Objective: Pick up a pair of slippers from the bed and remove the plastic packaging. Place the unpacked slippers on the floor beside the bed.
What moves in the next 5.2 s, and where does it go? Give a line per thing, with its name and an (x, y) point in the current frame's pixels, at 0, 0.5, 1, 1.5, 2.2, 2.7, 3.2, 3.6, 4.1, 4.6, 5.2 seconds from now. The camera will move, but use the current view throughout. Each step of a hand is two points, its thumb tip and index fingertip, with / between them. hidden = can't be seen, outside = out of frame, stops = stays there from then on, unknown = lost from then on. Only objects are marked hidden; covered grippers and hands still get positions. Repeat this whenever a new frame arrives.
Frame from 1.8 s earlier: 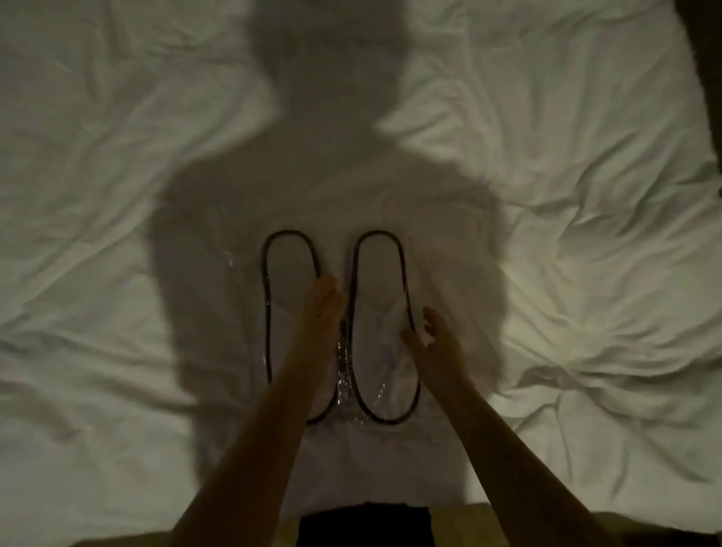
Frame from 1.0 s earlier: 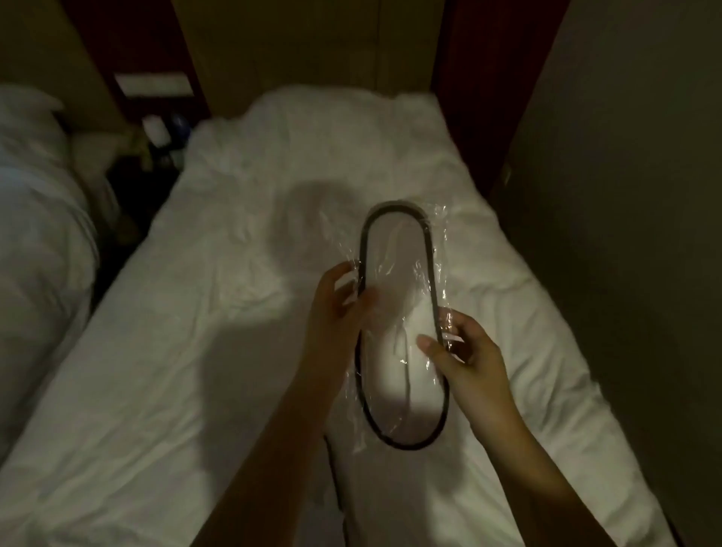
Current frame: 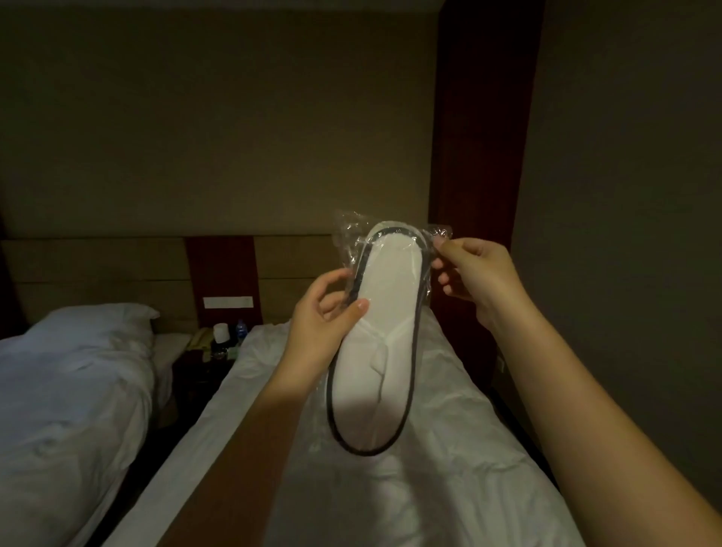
white slipper with dark trim: (378, 338) (364, 372) (343, 414) (366, 346) (411, 339) (415, 351) (448, 316) (416, 442) outside outside outside
clear plastic wrapper: (378, 334) (362, 365) (340, 413) (352, 352) (287, 399) (287, 409) (310, 402) (352, 507) outside stops
left hand: (367, 302)/(354, 269) (355, 344)/(350, 329) (344, 378)/(342, 363) (288, 350)/(286, 351) (222, 444)/(225, 446) (265, 413)/(250, 415) (250, 450)/(239, 445) outside/(289, 538) outside outside (426, 537)/(429, 542)
right hand: (436, 237)/(428, 254) (404, 282)/(401, 275) (381, 354)/(388, 338) (427, 300)/(432, 305) (482, 308)/(486, 309) (484, 314)/(488, 314) (535, 316)/(534, 319) (487, 412)/(489, 412) outside outside (486, 482)/(464, 487)

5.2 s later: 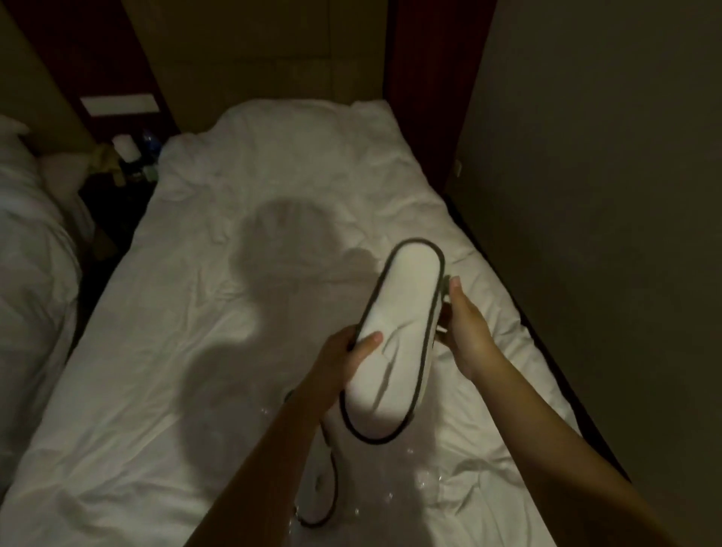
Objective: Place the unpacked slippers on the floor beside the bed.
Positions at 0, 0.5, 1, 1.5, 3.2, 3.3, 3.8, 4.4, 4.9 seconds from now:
white slipper with dark trim: (397, 341) (548, 253) outside outside hidden (508, 443) (510, 445) (531, 431) hidden
white slipper with dark trim: hidden (670, 252) outside outside hidden (526, 436) (530, 440) (546, 426) hidden
left hand: (380, 335)/(382, 337) (520, 250)/(514, 247) outside outside unknown
right hand: (447, 279)/(422, 286) (680, 248)/(642, 260) outside outside unknown

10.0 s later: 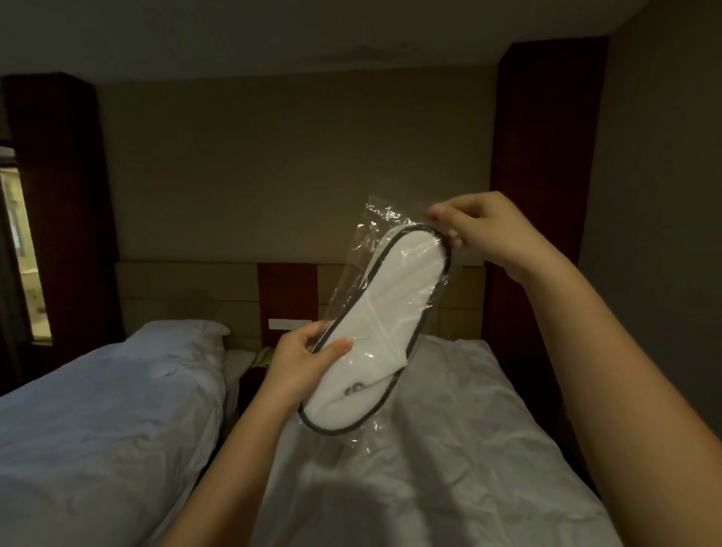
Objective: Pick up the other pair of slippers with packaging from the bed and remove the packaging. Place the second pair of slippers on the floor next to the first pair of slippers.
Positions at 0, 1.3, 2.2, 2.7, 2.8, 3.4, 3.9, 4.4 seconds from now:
white slipper with dark trim: (379, 329) (378, 307) (435, 511) (490, 476) (483, 477) (425, 502) (428, 479) (415, 457)
clear plastic wrapper: (377, 321) (376, 310) (372, 513) outside outside hidden hidden hidden
left hand: (351, 341)/(350, 325) (287, 315)/(293, 317) (294, 508)/(299, 505) outside outside (325, 484)/(333, 499) (379, 488)/(380, 482) (376, 495)/(378, 478)
right hand: (431, 213)/(422, 210) (443, 281)/(442, 281) (496, 508)/(495, 505) (553, 498)/(558, 495) (543, 498)/(546, 492) (487, 490)/(487, 491) (435, 472)/(432, 469) (438, 456)/(421, 456)

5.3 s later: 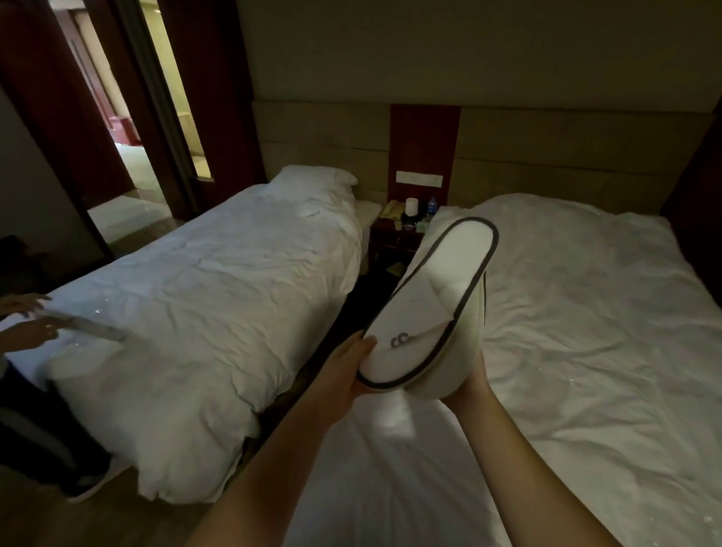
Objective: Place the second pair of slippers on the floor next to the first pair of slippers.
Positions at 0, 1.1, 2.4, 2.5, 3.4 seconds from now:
white slipper with dark trim: (430, 306) (278, 309) (301, 462) (303, 467) (304, 473)
white slipper with dark trim: (457, 344) (317, 323) (325, 481) (326, 485) (326, 491)
left hand: (376, 339)/(386, 331) (257, 333)/(261, 332) (283, 477)/(278, 474) (286, 483)/(279, 480) (285, 491)/(279, 480)
right hand: (453, 322)/(431, 322) (324, 331)/(334, 325) (327, 488)/(336, 487) (329, 491)/(339, 490) (327, 499)/(340, 502)

